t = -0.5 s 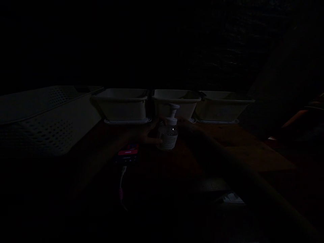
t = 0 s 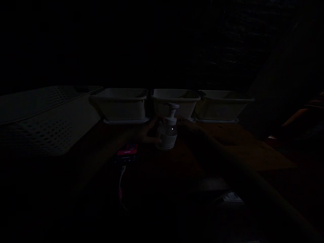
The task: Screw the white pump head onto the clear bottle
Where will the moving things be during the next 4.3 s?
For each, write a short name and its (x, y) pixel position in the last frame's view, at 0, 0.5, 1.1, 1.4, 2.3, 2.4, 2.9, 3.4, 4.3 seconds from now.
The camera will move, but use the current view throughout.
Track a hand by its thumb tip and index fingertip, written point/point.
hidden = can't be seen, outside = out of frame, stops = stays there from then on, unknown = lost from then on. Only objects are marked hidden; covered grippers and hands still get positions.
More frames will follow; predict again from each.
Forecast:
clear bottle with white pump head: (169, 130) (169, 130) (167, 127) (167, 128) (167, 127) (167, 126) (163, 123) stops
left hand: (160, 143)/(166, 122) (160, 144)/(165, 121) (160, 141)/(165, 119) (161, 141)/(165, 115) (162, 140)/(165, 116) (163, 138)/(164, 115) (161, 129)/(159, 113) (158, 116)/(156, 109) (160, 117)/(157, 117)
right hand: (172, 124)/(168, 124) (172, 123)/(168, 123) (170, 120)/(166, 120) (170, 120)/(164, 120) (169, 118)/(166, 121) (169, 118)/(165, 120) (165, 123)/(160, 117) (165, 129)/(160, 119) (168, 133)/(160, 121)

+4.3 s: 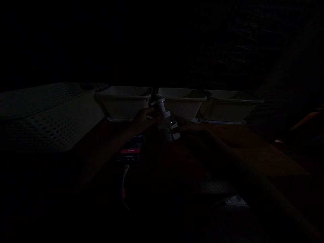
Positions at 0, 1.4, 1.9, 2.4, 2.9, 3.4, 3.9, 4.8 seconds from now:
left hand: (164, 116)/(161, 116) (164, 116)/(160, 113) (165, 118)/(158, 119) (165, 119)/(160, 119) (165, 118)/(158, 121) (162, 109)/(159, 117) (161, 111)/(160, 116) unknown
right hand: (172, 132)/(165, 120) (163, 134)/(162, 119) (165, 136)/(161, 121) stops

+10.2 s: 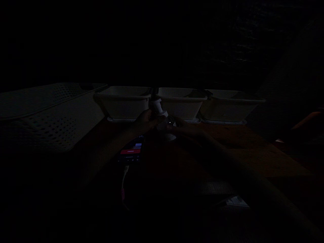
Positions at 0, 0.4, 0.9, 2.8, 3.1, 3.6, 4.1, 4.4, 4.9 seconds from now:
left hand: (166, 118)/(162, 115) (166, 120)/(162, 118) (166, 120)/(161, 108) (166, 138)/(167, 105) stops
right hand: (165, 129)/(162, 120) (165, 125)/(164, 116) (167, 120)/(165, 113) (171, 112)/(164, 113) stops

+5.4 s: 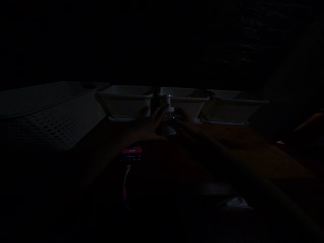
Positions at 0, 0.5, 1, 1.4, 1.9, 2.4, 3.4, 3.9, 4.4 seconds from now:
right hand: (170, 119)/(171, 112) (170, 119)/(171, 112) (168, 121)/(171, 113) (169, 120)/(170, 112) (169, 120)/(172, 113) (171, 120)/(171, 112) (168, 121)/(170, 112) (170, 121)/(170, 112) (175, 110)/(162, 114)

